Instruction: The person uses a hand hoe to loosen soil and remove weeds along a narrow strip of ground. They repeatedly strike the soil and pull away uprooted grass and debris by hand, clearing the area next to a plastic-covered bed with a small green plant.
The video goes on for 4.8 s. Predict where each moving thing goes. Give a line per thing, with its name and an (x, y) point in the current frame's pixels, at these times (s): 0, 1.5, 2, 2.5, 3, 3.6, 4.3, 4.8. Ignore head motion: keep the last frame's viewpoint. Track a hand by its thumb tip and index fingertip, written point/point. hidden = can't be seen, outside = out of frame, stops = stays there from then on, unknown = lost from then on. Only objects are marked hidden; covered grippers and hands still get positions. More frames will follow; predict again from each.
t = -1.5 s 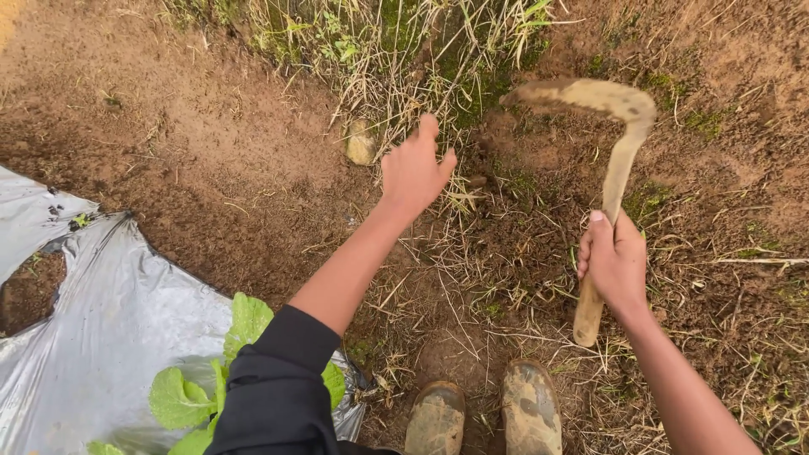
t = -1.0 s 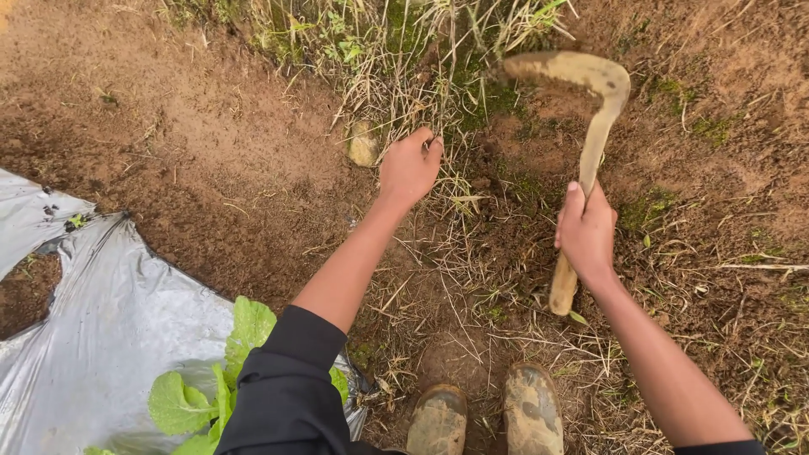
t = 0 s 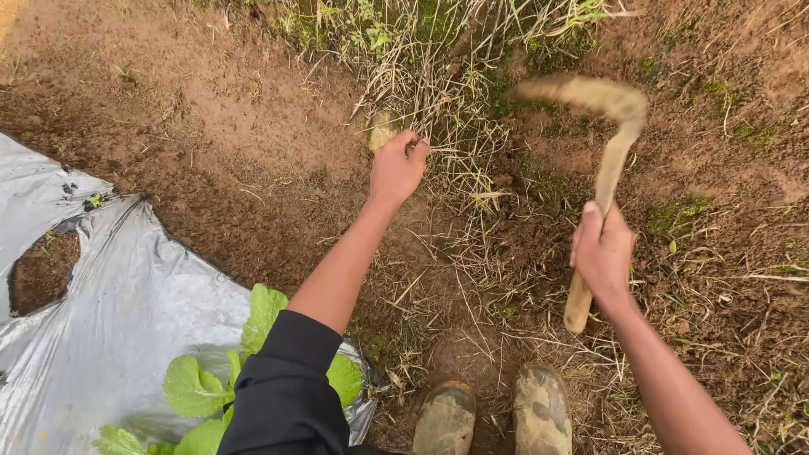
curved hand hoe with wooden handle: (612, 164) (564, 129) (578, 126) (580, 142) (572, 130) (572, 165) (556, 124) (540, 138)
left hand: (425, 149)/(428, 157) (481, 115)/(480, 72) (486, 104)/(459, 109) (462, 118)/(462, 122) (461, 128)/(461, 131) (447, 137)/(449, 143) (446, 145)/(446, 148) (445, 154)/(447, 154)
right hand: (593, 211)/(576, 215) (553, 174)/(541, 183) (565, 174)/(551, 183) (568, 188)/(557, 203) (564, 174)/(555, 192) (568, 210)/(559, 225) (547, 171)/(537, 177) (540, 179)/(534, 194)

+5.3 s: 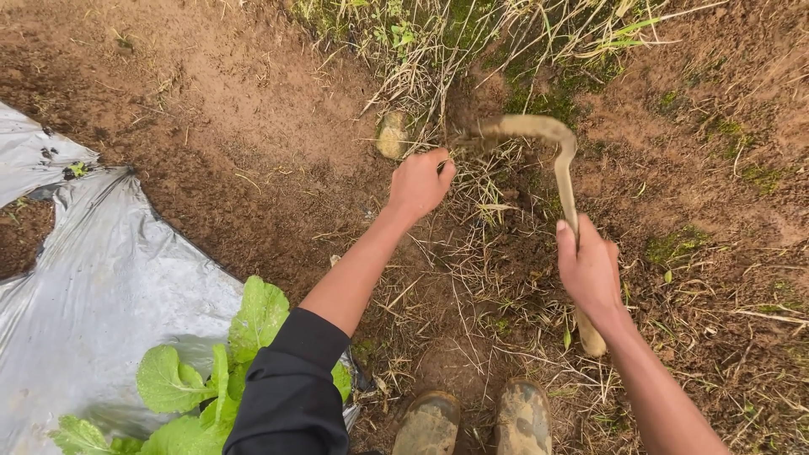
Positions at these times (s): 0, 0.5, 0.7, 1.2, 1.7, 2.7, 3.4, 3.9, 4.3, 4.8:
curved hand hoe with wooden handle: (564, 186) (542, 157) (564, 124) (554, 126) (533, 183) (628, 202) (653, 161) (592, 200) (615, 179) (602, 172)
left hand: (451, 169)/(451, 173) (445, 173)/(443, 179) (445, 174)/(445, 175) (443, 189)/(443, 187) (444, 196)/(444, 193) (447, 205)/(447, 209) (455, 202)/(451, 198) (450, 200)/(449, 193) stops
right hand: (565, 231)/(556, 244) (545, 204)/(537, 211) (547, 172)/(535, 174) (541, 176)/(529, 176) (536, 230)/(537, 229) (613, 240)/(598, 248) (620, 204)/(605, 200) (582, 241)/(571, 248) (587, 225)/(573, 223) (578, 217)/(566, 220)

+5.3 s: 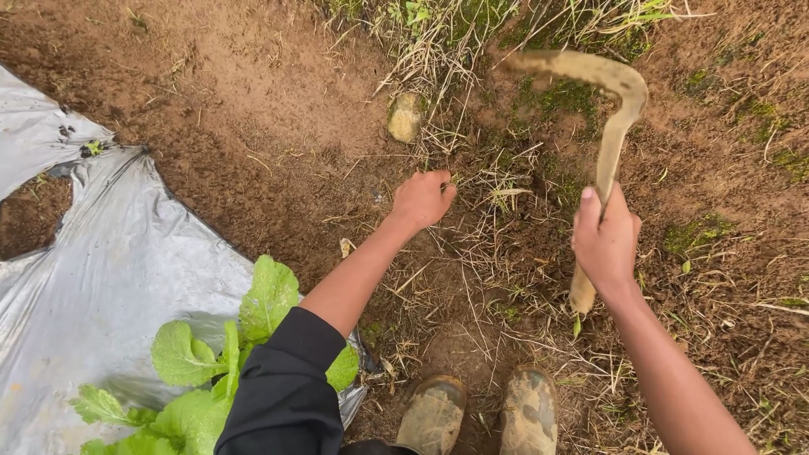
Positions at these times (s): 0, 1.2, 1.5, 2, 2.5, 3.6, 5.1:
curved hand hoe with wooden handle: (611, 148) (555, 210) (600, 193) (566, 177) (566, 173) (603, 232) (659, 254)
left hand: (454, 193)/(452, 188) (465, 214)/(464, 227) (465, 234)/(457, 243) (453, 215)/(449, 208) (447, 213)/(444, 216) (447, 216)/(445, 209) (454, 210)/(445, 197)
right hand: (586, 195)/(574, 202) (565, 254)/(566, 250) (597, 240)/(591, 259) (566, 218)/(561, 234) (574, 217)/(568, 234) (612, 285)/(606, 298) (656, 302)/(647, 322)

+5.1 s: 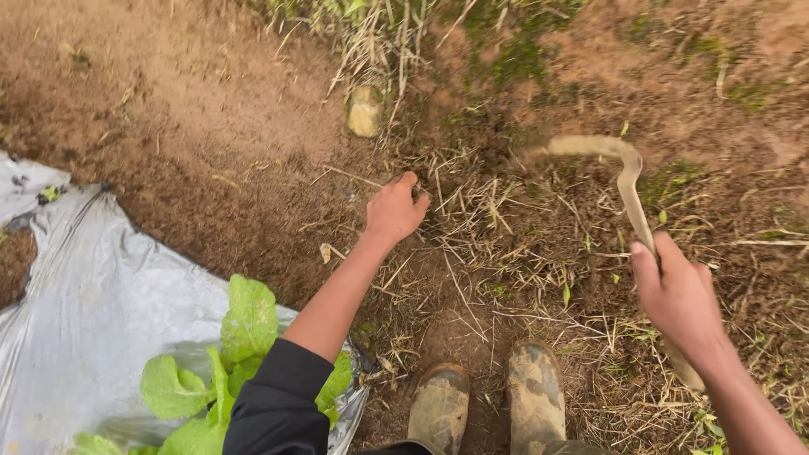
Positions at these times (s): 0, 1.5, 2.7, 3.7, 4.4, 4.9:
curved hand hoe with wooden handle: (633, 206) outside outside outside outside outside
left hand: (428, 198)/(417, 186) outside outside/(804, 83) (774, 58)/(767, 60) (766, 31)/(770, 26) outside
right hand: (637, 255)/(632, 276) outside outside outside outside (741, 201)/(717, 199)

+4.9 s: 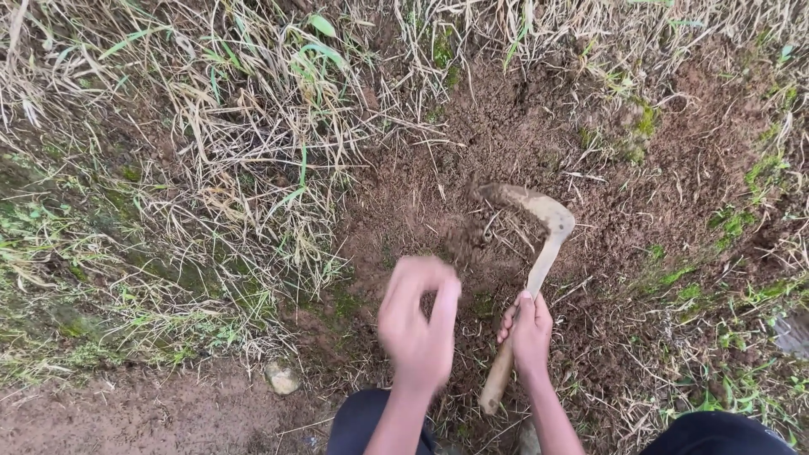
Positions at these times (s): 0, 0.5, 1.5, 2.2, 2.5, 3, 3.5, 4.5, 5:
curved hand hoe with wooden handle: (544, 263) (538, 265) (518, 175) (497, 149) (504, 156) (499, 176) (503, 185) (489, 264) (489, 282)
right hand: (525, 296)/(512, 304) (523, 295)/(511, 305) (500, 214)/(487, 221) (481, 188)/(468, 189) (484, 195)/(474, 195) (482, 219)/(470, 219) (484, 225)/(471, 226) (484, 303)/(479, 315) (482, 311)/(476, 324)

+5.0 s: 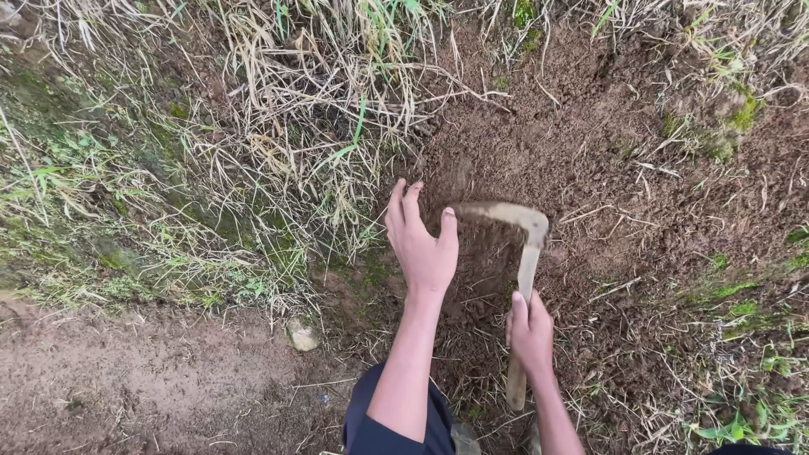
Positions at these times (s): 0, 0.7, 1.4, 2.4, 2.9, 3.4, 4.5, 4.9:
curved hand hoe with wooden handle: (527, 268) (521, 116) (534, 141) (481, 170) (487, 170) (460, 173) (522, 194) (513, 168)
left hand: (448, 214)/(423, 183) (434, 176)/(410, 152) (434, 180)/(410, 156) (419, 176)/(397, 161) (414, 175)/(397, 159) (396, 179)/(384, 173) (389, 182)/(372, 183) (391, 187)/(391, 188)
right hand: (516, 297)/(507, 309) (509, 161)/(492, 168) (513, 192)/(497, 193) (474, 211)/(468, 218) (475, 217)/(464, 216) (454, 215)/(446, 222) (505, 238)/(492, 246) (485, 213)/(471, 213)

